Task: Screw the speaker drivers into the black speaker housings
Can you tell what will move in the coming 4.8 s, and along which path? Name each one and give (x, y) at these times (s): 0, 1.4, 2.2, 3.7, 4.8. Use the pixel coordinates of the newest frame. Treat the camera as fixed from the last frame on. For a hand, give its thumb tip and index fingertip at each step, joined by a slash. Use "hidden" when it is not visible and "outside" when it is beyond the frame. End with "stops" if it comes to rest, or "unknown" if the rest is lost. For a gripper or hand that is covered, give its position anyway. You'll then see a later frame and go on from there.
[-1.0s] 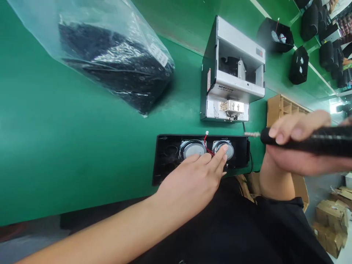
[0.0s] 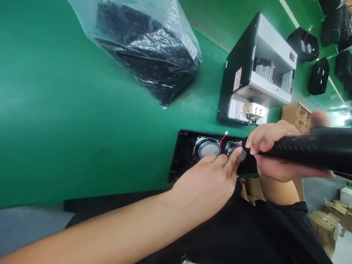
black electric screwdriver: (308, 149) (316, 136) outside outside (297, 198)
left hand: (227, 174)/(237, 157) (228, 170)/(233, 165) (212, 173)/(216, 171) (221, 173)/(222, 179) (207, 167)/(214, 161)
right hand: outside/(314, 121) (337, 175)/(304, 102) unknown

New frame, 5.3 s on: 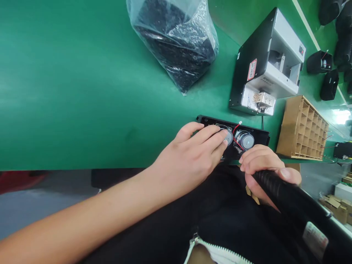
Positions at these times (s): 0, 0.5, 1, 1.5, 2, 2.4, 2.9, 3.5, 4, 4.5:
black electric screwdriver: (297, 208) (297, 178) (330, 160) (331, 151) outside outside outside outside outside (330, 113)
left hand: (222, 146)/(224, 144) (216, 147)/(220, 147) (217, 137)/(220, 136) (216, 138)/(221, 135) (217, 138)/(221, 137) (222, 133)/(221, 139) (220, 149)/(222, 141) (214, 151)/(220, 143) (213, 154)/(221, 145) (222, 141)/(221, 139)
right hand: (249, 181)/(267, 189) (311, 204)/(293, 156) outside outside outside outside outside outside outside outside/(311, 86)

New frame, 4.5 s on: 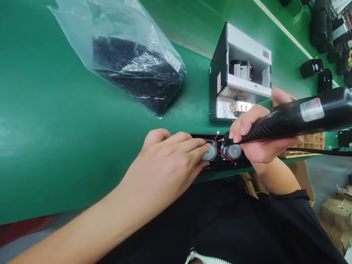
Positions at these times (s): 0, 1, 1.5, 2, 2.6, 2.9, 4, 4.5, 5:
black electric screwdriver: (289, 120) (281, 117) (271, 120) (280, 111) (318, 86) (319, 134) (265, 171) (276, 190) (275, 186)
right hand: (318, 145)/(268, 92) (283, 142)/(261, 96) (277, 156)/(244, 105) (292, 131)/(250, 91) (338, 102)/(309, 55) outside/(351, 82) (270, 208)/(273, 149) (264, 208)/(263, 163) (267, 201)/(274, 157)

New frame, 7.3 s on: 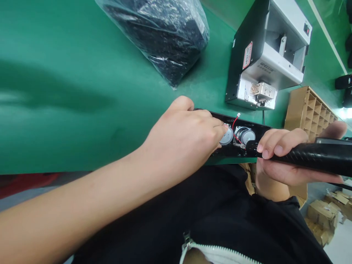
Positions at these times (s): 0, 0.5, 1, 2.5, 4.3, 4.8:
black electric screwdriver: (313, 156) (310, 153) (303, 156) (301, 156) hidden hidden
left hand: (213, 131)/(212, 142) (212, 133)/(213, 141) (212, 130)/(215, 142) (210, 130)/(214, 138) (230, 151)/(227, 148) (230, 110)/(221, 116)
right hand: (336, 195)/(344, 129) (342, 196)/(345, 133) outside/(336, 130) (307, 202)/(332, 130) unknown

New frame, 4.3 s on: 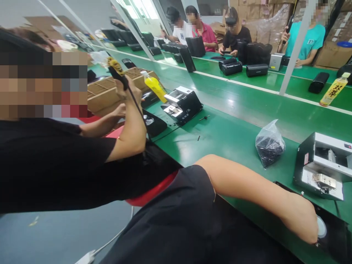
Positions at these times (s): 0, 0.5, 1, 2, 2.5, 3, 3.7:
left hand: (303, 241)/(299, 234) (299, 185)/(291, 189) (297, 202)/(306, 220) (298, 217)/(300, 222) (295, 215)/(301, 229) (289, 201)/(292, 204) (283, 194)/(282, 206)

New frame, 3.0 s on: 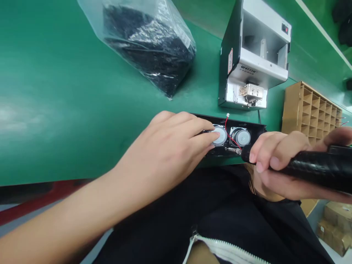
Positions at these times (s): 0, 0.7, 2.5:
black electric screwdriver: (312, 174) (284, 160) (330, 61)
left hand: (211, 141)/(217, 140) (205, 133)/(205, 146) (216, 167)/(198, 103)

